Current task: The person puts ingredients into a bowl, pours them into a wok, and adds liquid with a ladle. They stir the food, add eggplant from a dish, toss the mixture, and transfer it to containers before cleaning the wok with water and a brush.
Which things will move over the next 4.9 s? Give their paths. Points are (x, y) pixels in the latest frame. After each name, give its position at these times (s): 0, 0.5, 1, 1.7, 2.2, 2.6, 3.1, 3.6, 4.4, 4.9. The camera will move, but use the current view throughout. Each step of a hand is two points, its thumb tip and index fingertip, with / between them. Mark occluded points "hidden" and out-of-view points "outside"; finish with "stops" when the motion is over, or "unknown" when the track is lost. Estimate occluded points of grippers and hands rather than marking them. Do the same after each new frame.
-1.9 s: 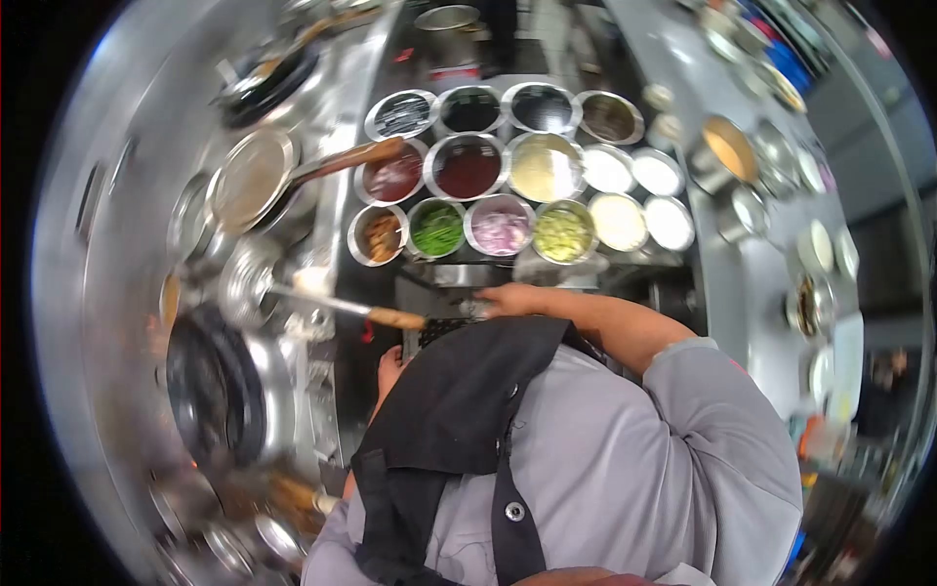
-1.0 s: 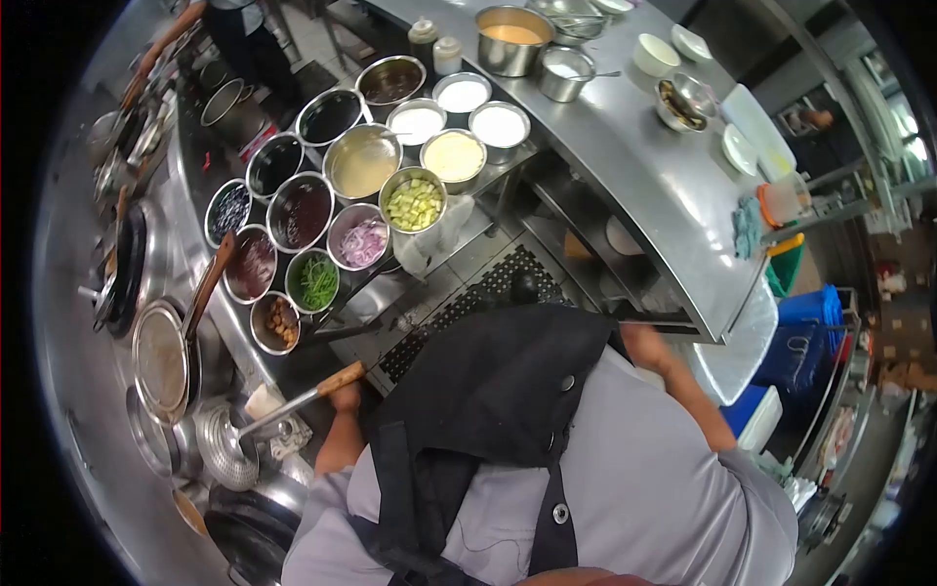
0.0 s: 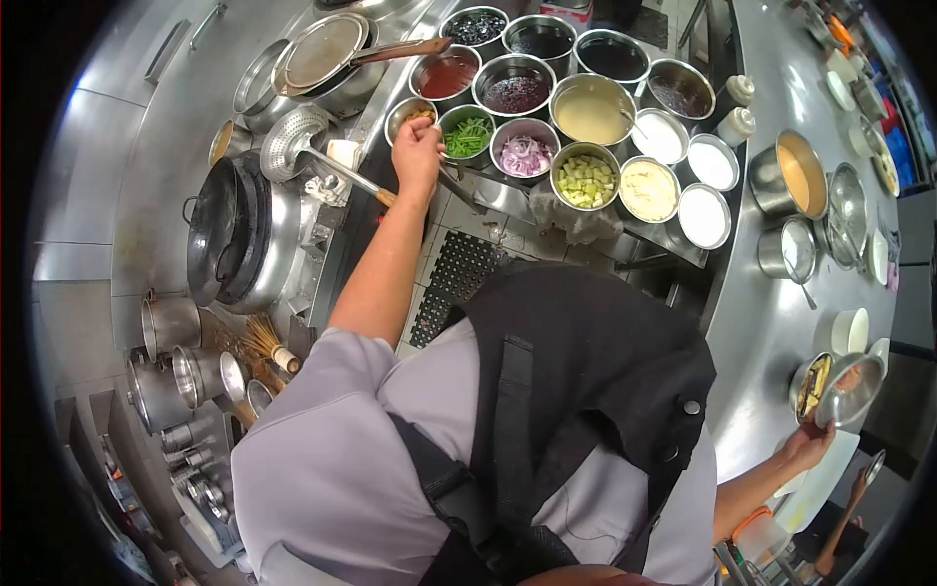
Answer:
small steel bowl: (849, 390) (724, 336) (642, 265) (517, 192) (516, 173) (521, 153) (455, 129) (497, 127) (483, 120) (447, 120)
small metal spoon: hidden (418, 135) (395, 140) (403, 135) (405, 132) (396, 139) (399, 135) (403, 131) (410, 104) hidden
left hand: (438, 123)/(431, 119) (410, 168)/(419, 146) (360, 130)/(364, 134) (353, 140)/(363, 139) (365, 132)/(375, 132) (353, 148)/(362, 146) (375, 152)/(378, 141) (372, 126)/(377, 128) (367, 122)/(374, 118) (383, 128)/(387, 125)
right hand: (832, 419)/(831, 404) (723, 370)/(724, 364) (654, 295)/(657, 299) (542, 202)/(549, 210) (544, 180)/(551, 187) (550, 151)/(558, 158) (486, 118)/(498, 124) (529, 121)/(540, 128) (516, 110)/(528, 116) (481, 115)/(489, 120)

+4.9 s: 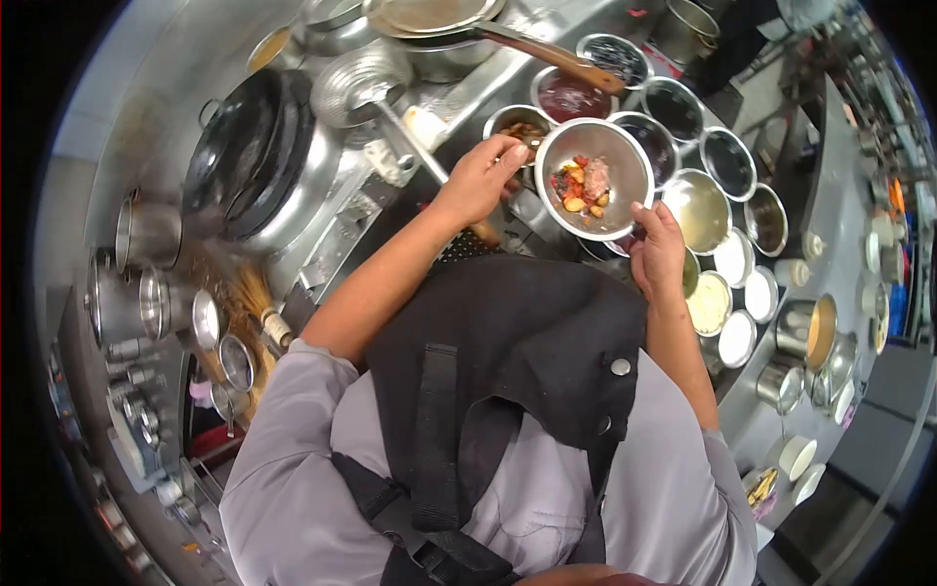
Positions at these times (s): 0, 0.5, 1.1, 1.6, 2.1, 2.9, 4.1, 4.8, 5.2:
small steel bowl: (593, 179) (225, 158) (209, 159) (201, 166) (204, 168) (215, 159) (208, 161) (201, 149) (167, 168)
long steel ladle with wooden grip: (414, 145) (413, 146) (484, 82) (723, 255) (674, 257) (551, 106) (420, 128) (415, 128) (273, 145)
left hand: (526, 154)/(523, 146) (205, 189)/(207, 190) (205, 168)/(203, 163) (202, 182)/(207, 176) (201, 184)/(202, 190) (209, 185)/(209, 182) (200, 183)/(201, 188) (191, 172)/(193, 180) (164, 191)/(167, 199)
right hand: (635, 199)/(640, 209) (463, 224)/(474, 199) (475, 270)/(490, 235) (676, 312)/(679, 300) (650, 348)/(648, 329) (638, 315)/(597, 277) (450, 181)/(450, 186) (470, 205)/(464, 190) (302, 175)/(298, 150)

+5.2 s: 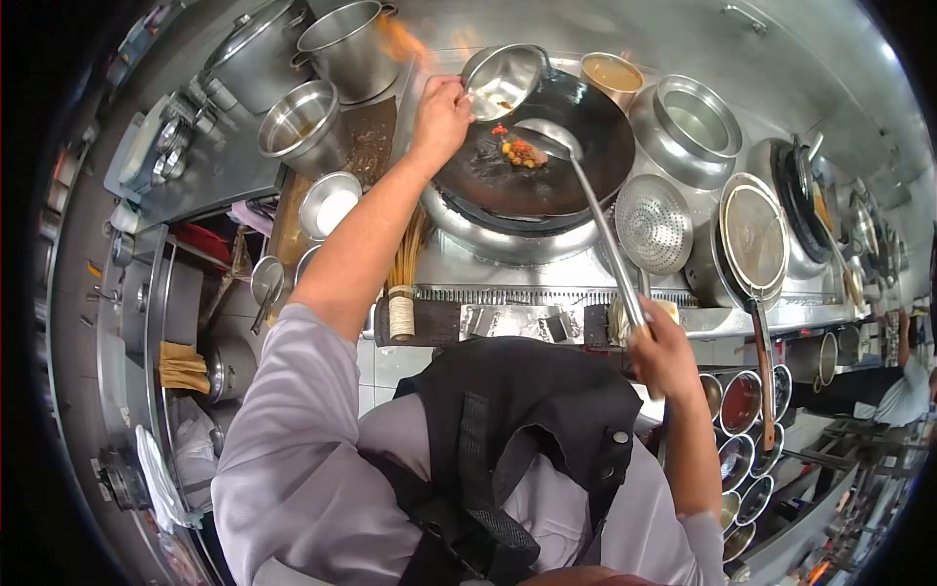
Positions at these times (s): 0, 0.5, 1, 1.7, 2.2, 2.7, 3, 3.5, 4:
small steel bowl: (501, 82) (428, 101) (348, 171) (327, 150) (452, 114) (484, 141) (515, 142) (514, 4) (387, 125)
long steel ladle with wooden grip: (603, 227) (532, 128) (296, 43) (323, 5) (541, 122) (681, 196) (667, 219) (663, 217) (592, 181)
left hand: (469, 93)/(461, 103) (406, 116)/(405, 115) (333, 201)/(326, 214) (310, 174)/(309, 183) (433, 119)/(433, 122) (459, 145)/(454, 148) (490, 140)/(487, 141) (477, 11)/(469, 8) (365, 153)/(366, 161)
right hand: (632, 337)/(637, 295) (551, 220)/(558, 184) (301, 43)/(304, 41) outside (600, 120)/(585, 127) (754, 252)/(738, 257) (736, 278)/(717, 260) (740, 324)/(719, 289) (659, 271)/(636, 238)

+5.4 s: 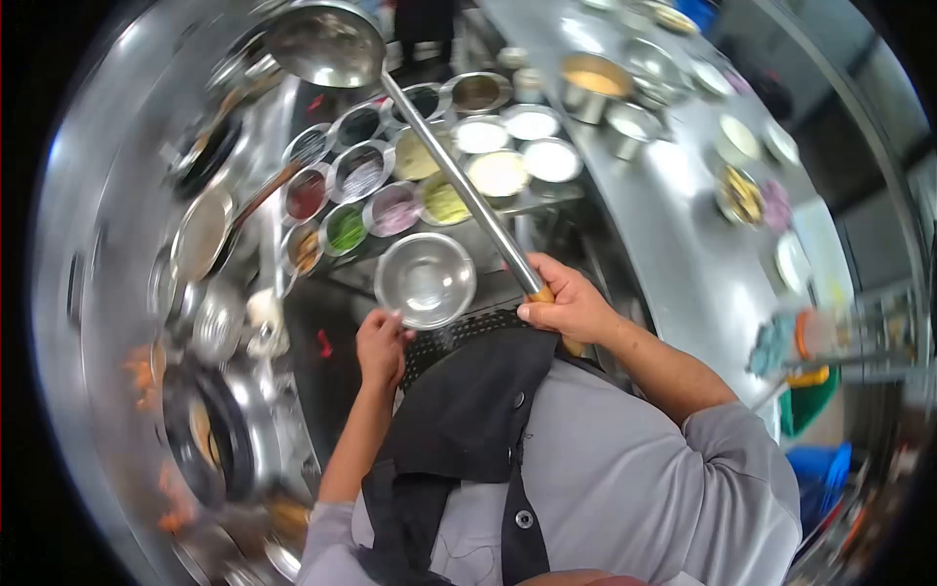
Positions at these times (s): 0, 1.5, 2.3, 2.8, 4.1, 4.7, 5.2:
long steel ladle with wooden grip: (447, 164) (189, 449) (185, 426) (170, 378) (185, 447) (187, 419) (192, 436)
left hand: (395, 307)/(394, 314) (314, 520)/(303, 521) (205, 435)/(211, 443) (206, 438)/(211, 447) (207, 451)/(214, 461) stops
right hand: (523, 310)/(504, 263) (201, 435)/(198, 431) (197, 404)/(195, 404) (190, 367)/(184, 363) (194, 436)/(193, 431) (204, 412)/(200, 405) (203, 419)/(203, 414)

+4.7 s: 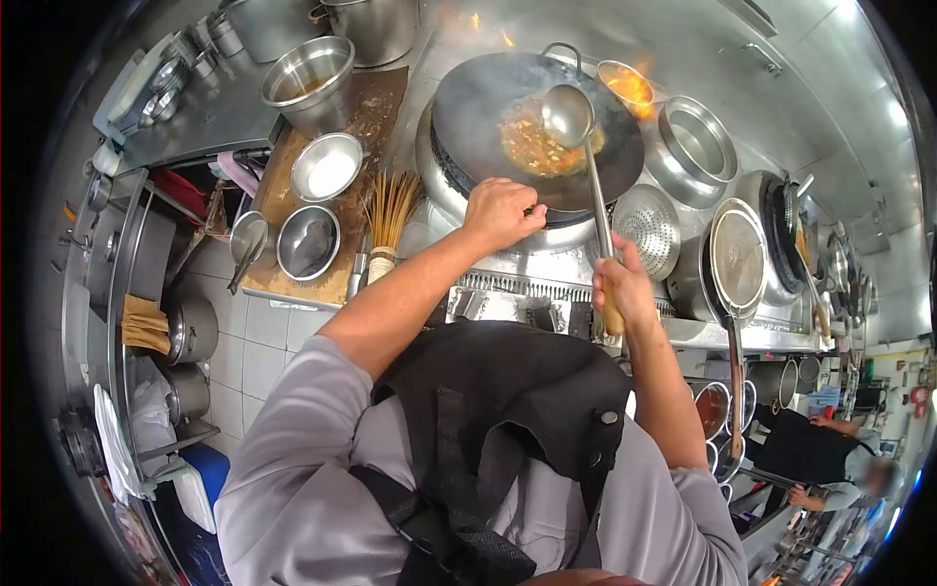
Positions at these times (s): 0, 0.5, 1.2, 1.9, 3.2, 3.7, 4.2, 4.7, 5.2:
long steel ladle with wooden grip: (597, 198) (573, 191) (566, 195) (602, 195) (599, 163) (581, 202) (664, 315) (714, 504) (702, 529)
left hand: (541, 206)/(524, 207) (546, 207)/(527, 207) (541, 206)/(524, 206) (539, 207)/(522, 207) (539, 207)/(523, 206) (538, 207)/(521, 206) (547, 206)/(529, 206) (622, 291)/(626, 278) (709, 374)/(705, 381)
right hand: (601, 256)/(605, 232) (594, 253)/(592, 231) (582, 244)/(581, 224) (596, 246)/(603, 225) (594, 205)/(607, 185) (575, 262)/(585, 239) (631, 384)/(664, 354) (657, 562)/(678, 540) (656, 554)/(673, 544)

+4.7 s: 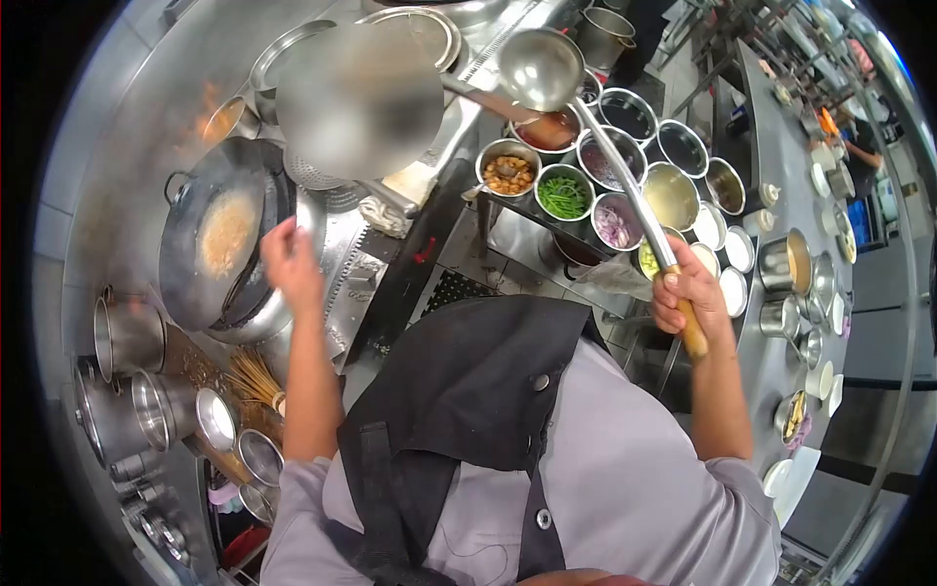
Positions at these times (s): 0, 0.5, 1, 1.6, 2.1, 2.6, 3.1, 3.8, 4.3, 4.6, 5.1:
long steel ladle with wooden grip: (618, 166) (684, 181) (686, 176) (572, 119) (443, 98) (710, 206) (739, 208) (234, 197) (249, 213) (403, 124) (612, 140)
left hand: (303, 224)/(294, 217) (453, 126)/(468, 130) (433, 245)/(447, 244) (402, 387)/(397, 386) (392, 404)/(386, 400) (409, 344)/(403, 339) (412, 337)/(408, 336) (262, 317)/(250, 305) (228, 284)/(229, 288) (234, 271)/(234, 275) (237, 262)/(236, 271)
right hand: (664, 275)/(654, 231) (685, 252)/(688, 223) (696, 243)/(691, 219) (657, 239)/(632, 195) (524, 202)/(507, 162) (693, 260)/(703, 241) (729, 265)/(732, 247) (286, 239)/(278, 205) (296, 251)/(288, 222) (433, 227)/(439, 173) (615, 203)/(617, 181)

